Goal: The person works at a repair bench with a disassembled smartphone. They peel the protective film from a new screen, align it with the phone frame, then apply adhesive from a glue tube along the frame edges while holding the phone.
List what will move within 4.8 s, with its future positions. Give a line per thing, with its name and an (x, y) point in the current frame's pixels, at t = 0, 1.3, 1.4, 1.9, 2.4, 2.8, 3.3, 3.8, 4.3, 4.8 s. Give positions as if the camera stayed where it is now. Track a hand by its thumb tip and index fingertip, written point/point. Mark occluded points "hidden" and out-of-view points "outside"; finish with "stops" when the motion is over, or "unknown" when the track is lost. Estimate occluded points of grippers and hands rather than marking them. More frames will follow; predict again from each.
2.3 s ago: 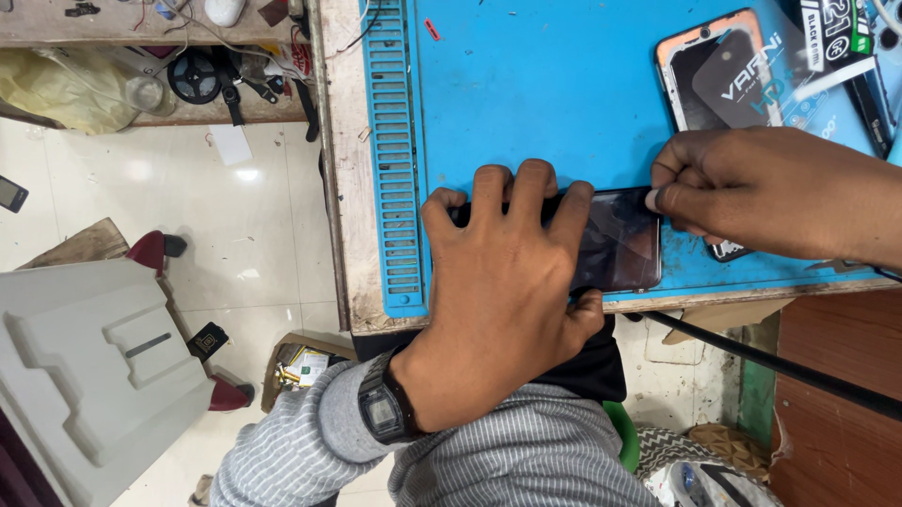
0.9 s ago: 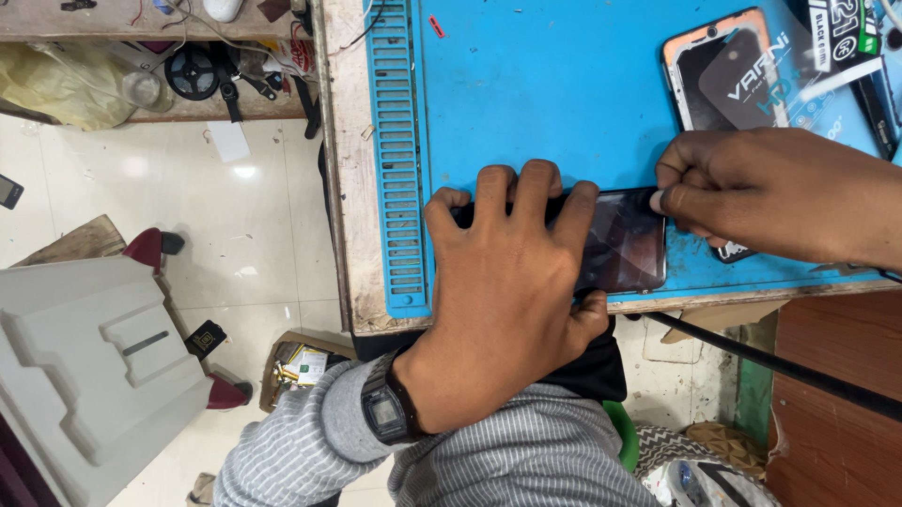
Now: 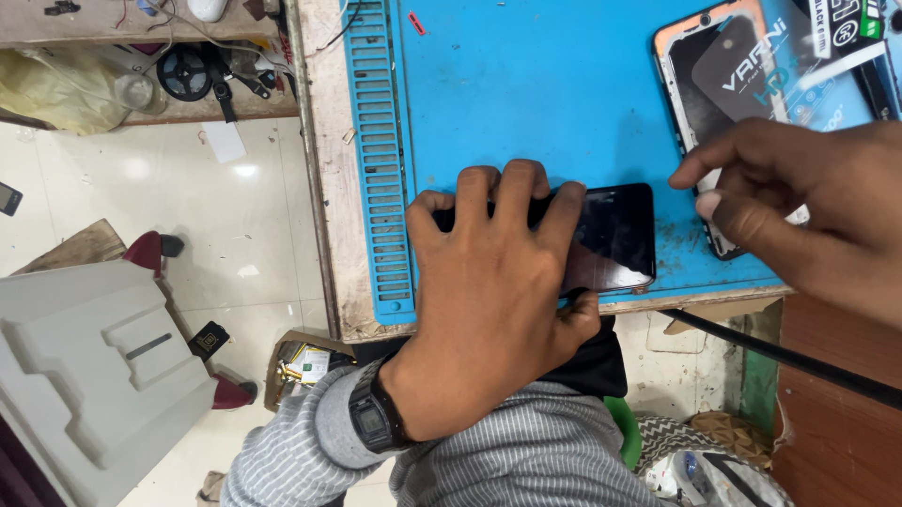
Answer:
replacement phone screen: (557, 244) (567, 224) (568, 222) (576, 230) (592, 248) (601, 276) (638, 306) (655, 325) (653, 278) (658, 303)
left hand: (583, 305)/(569, 190) (594, 288)/(577, 159) (594, 288)/(578, 156) (598, 288)/(584, 165) (608, 293)/(614, 188) (629, 313)/(658, 225) (668, 314)/(735, 271) (666, 345)/(746, 294) (693, 332)/(684, 208) (721, 337)/(699, 249)
right hand: (709, 199)/(696, 175) (731, 284)/(726, 284) (730, 286)/(726, 286) (730, 293)/(723, 290) (720, 269)/(735, 245) (698, 296)/(714, 253) (725, 319)/(723, 315) (795, 314)/(722, 331) (741, 331)/(696, 292) (717, 319)/(700, 284)

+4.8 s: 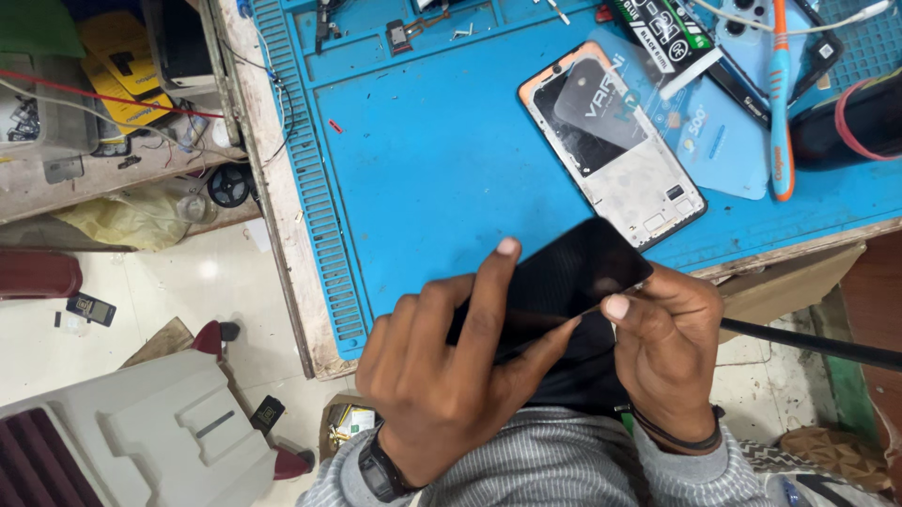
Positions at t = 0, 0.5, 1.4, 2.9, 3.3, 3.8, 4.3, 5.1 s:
replacement phone screen: (536, 296) (544, 306) (527, 285) (576, 243) (575, 233) (477, 196) (460, 165) (440, 157)
left hand: (568, 313)/(500, 242) (568, 324)/(523, 264) (569, 326)/(481, 222) (402, 270)/(475, 243) (436, 264)/(460, 220) (323, 143)/(374, 111) (157, 93)/(419, 55) (177, 93)/(399, 15)
right hand: (617, 303)/(599, 274) (658, 291)/(604, 285) (618, 288)/(592, 259) (597, 274)/(630, 204) (605, 267)/(633, 200) (570, 271)/(556, 238) (519, 260)/(521, 206) (527, 236)/(502, 206)

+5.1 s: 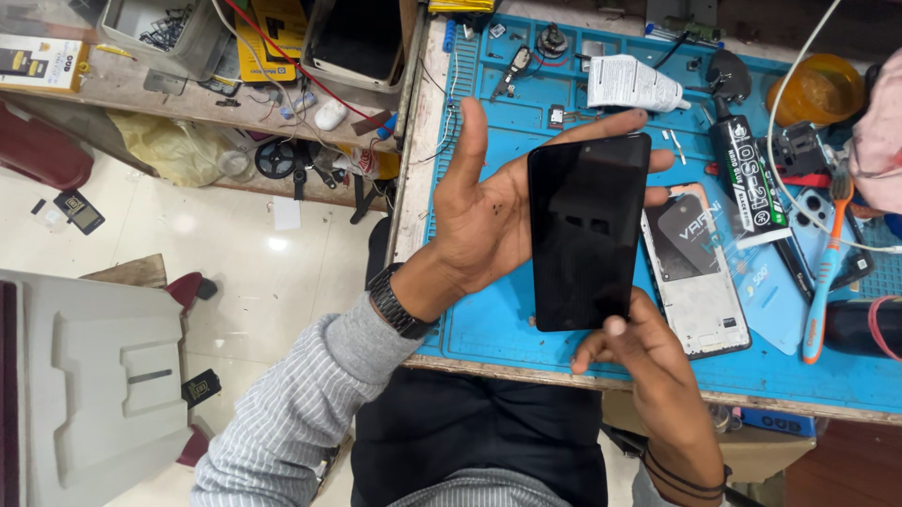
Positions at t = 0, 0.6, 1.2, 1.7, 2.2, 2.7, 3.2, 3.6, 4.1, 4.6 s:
replacement phone screen: (586, 231) (587, 231) (585, 232) (583, 232) (581, 232) (571, 239) (560, 246) (572, 235) (610, 224) (619, 208)
left hand: (453, 108)/(631, 128) (460, 106)/(627, 126) (457, 111)/(625, 126) (450, 111)/(621, 119) (454, 113)/(621, 134) (546, 149)/(612, 148) (552, 157)/(588, 169) (458, 116)/(612, 126) (496, 145)/(628, 155) (501, 138)/(625, 157)
right hand: (611, 320)/(587, 287) (659, 315)/(594, 277) (613, 330)/(592, 290) (609, 330)/(590, 293) (592, 331)/(591, 293) (590, 325)/(592, 296) (581, 321)/(587, 296) (596, 322)/(594, 293) (609, 320)/(610, 296) (644, 315)/(611, 284)

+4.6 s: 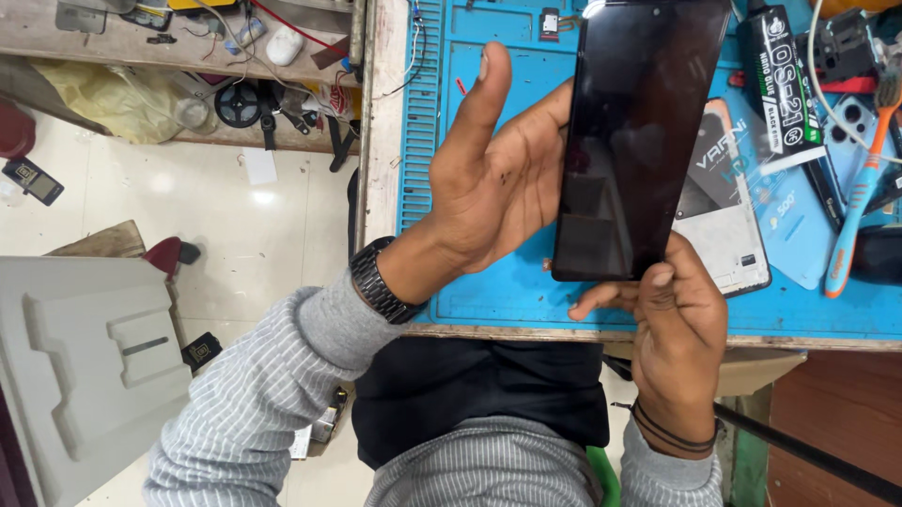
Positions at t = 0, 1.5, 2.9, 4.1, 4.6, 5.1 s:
replacement phone screen: (634, 138) (623, 145) (671, 83) outside outside (879, 190)
orange and silver phone frame: (712, 204) (712, 204) (712, 204) (707, 183) (654, 201) (616, 180)
left hand: (483, 55)/(641, 71) (535, 138)/(619, 71) (668, 61)/(644, 23) (669, 261)/(764, 194) (600, 282)/(694, 222) (611, 278)/(689, 155)
right hand: (660, 265)/(619, 228) (626, 278)/(624, 240) (627, 238)/(736, 124) outside outside/(870, 244) outside/(765, 192)

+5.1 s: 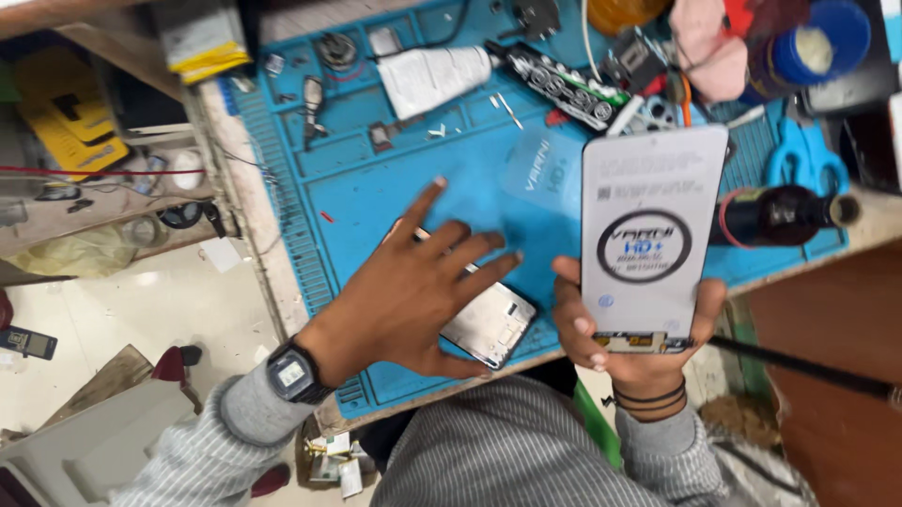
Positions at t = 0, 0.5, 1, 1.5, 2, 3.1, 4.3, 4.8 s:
replacement phone screen: (648, 239) (586, 253) (537, 242) (538, 230) (556, 173) (545, 212) (433, 186) (469, 234)
left hand: (486, 363)/(509, 256) (568, 291)/(531, 162) (577, 323)/(562, 194) (573, 312)/(549, 224) (572, 272)/(557, 158) (573, 286)/(543, 178) (407, 177)/(460, 131) (479, 247)/(501, 188)
right hand: (733, 290)/(578, 257) (665, 295)/(558, 220) (623, 286)/(573, 221) (612, 276)/(560, 229) (616, 236)/(567, 200) (590, 256)/(540, 203) (575, 218)/(579, 203) (536, 205)/(558, 186)

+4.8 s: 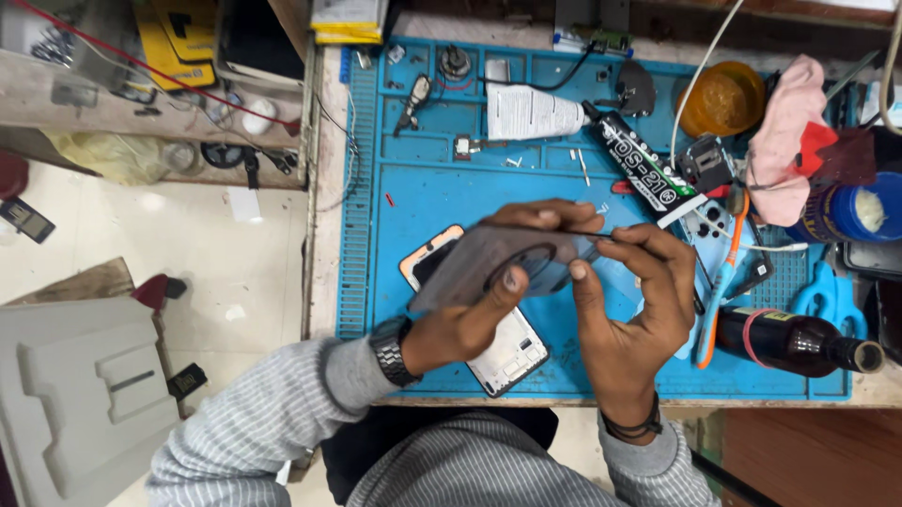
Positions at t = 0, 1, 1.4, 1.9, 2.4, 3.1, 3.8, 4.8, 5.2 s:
replacement phone screen: (507, 265) (490, 272) (544, 263) (576, 278) (567, 271) stops
black OS-21 glue tube: (641, 166) (641, 166) (641, 166) (641, 166) (641, 166) (548, 313) (498, 386) (511, 409) (511, 415)
left hand: (524, 275)/(559, 232) (477, 289)/(526, 238) (504, 262)/(498, 169) (414, 169)/(362, 141) (386, 176)/(383, 157) (403, 318)/(398, 254) (420, 416)/(400, 393) (446, 422)/(421, 419) (440, 374)/(400, 421)
right hand: (575, 260)/(603, 250) (507, 302)/(596, 243) (538, 324)/(597, 258) (566, 339)/(616, 281) (618, 247)/(656, 209) (561, 337)/(588, 306) (579, 371)/(517, 375) (587, 449)/(589, 438) (600, 450)/(589, 441)

